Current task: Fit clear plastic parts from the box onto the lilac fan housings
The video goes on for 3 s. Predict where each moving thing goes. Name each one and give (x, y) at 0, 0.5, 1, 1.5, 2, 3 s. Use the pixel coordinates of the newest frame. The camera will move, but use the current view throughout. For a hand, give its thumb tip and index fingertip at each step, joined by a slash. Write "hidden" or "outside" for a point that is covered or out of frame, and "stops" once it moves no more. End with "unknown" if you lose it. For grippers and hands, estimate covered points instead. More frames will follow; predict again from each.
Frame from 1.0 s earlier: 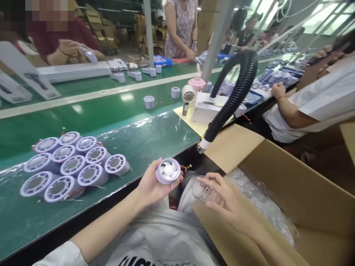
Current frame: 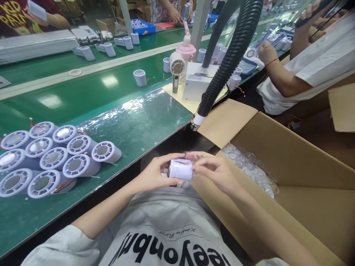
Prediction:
lilac fan housing: (181, 169) (182, 174) (184, 177) (184, 177) (184, 174) (190, 162)
clear plastic part: (194, 170) (196, 175) (197, 177) (198, 179) (197, 175) (200, 165)
left hand: (182, 183)/(185, 156) (181, 193)/(188, 158) (181, 194)/(190, 161) (180, 195)/(189, 161) (182, 190)/(186, 162) (183, 177)/(191, 147)
right hand: (192, 171)/(191, 171) (193, 187)/(190, 166) (196, 178)/(193, 166) (196, 164)/(193, 174) (200, 163)/(182, 175) (194, 174)/(196, 160)

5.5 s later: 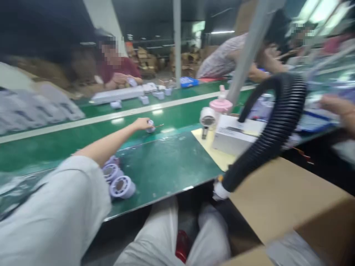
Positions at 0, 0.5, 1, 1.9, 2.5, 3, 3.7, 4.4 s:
lilac fan housing: (123, 188) (122, 188) (152, 212) (178, 255) (190, 259) (199, 244) outside outside
clear plastic part: hidden hidden hidden (201, 264) outside (216, 259) outside outside

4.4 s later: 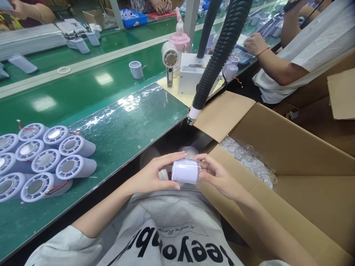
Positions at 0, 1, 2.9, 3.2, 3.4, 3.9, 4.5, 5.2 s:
lilac fan housing: (185, 171) (188, 134) (183, 175) (174, 169) (174, 169) (176, 170) (179, 171) (189, 176)
clear plastic part: (199, 172) (195, 139) hidden hidden hidden hidden hidden hidden
clear plastic part: hidden hidden hidden hidden hidden (230, 156) (222, 166) (201, 176)
left hand: (180, 190)/(188, 154) (188, 131)/(189, 122) (181, 167)/(187, 167) (172, 166)/(177, 159) unknown
right hand: (197, 173)/(193, 162) (195, 132)/(183, 135) outside outside (261, 166)/(260, 166) (227, 159)/(227, 156) (221, 170)/(212, 156) (198, 169)/(200, 175)

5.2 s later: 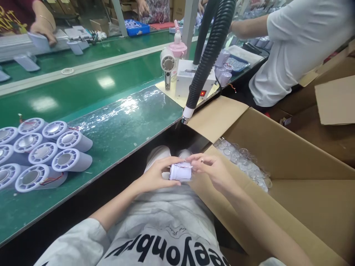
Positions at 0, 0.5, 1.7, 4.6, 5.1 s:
lilac fan housing: (181, 172) (179, 175) (180, 178) (88, 83) (88, 83)
clear plastic part: (192, 171) (192, 177) (194, 180) hidden hidden
left hand: (181, 186)/(185, 161) (177, 193)/(183, 161) (176, 200)/(184, 163) (60, 126)/(45, 138) (52, 138)/(65, 127)
right hand: (189, 165)/(191, 171) (188, 188)/(186, 169) (192, 168)/(189, 175) unknown

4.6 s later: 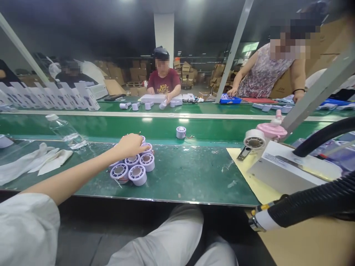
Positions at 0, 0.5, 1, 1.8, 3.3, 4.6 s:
lilac fan housing: (146, 149) (146, 148) (178, 209) outside outside (246, 234)
clear plastic part: hidden hidden hidden outside outside (251, 254)
left hand: (151, 148)/(141, 149) (143, 152)/(152, 148) (180, 171)/(191, 203) outside outside (257, 236)/(259, 219)

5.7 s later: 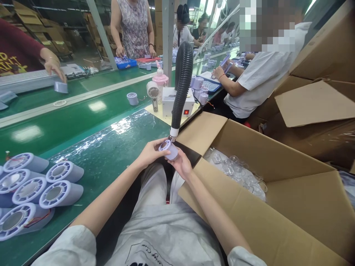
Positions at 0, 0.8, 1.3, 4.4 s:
lilac fan housing: (169, 150) (163, 193) (163, 197) (88, 113)
lilac fan housing: (64, 173) (64, 173) (64, 173) (131, 181)
clear plastic part: (175, 155) (179, 191) (180, 196) hidden
left hand: (172, 153)/(170, 139) (164, 217)/(169, 175) (162, 221)/(167, 180) (131, 164)/(140, 169)
right hand: (177, 149)/(172, 148) (177, 196)/(172, 179) (176, 183)/(174, 189) unknown

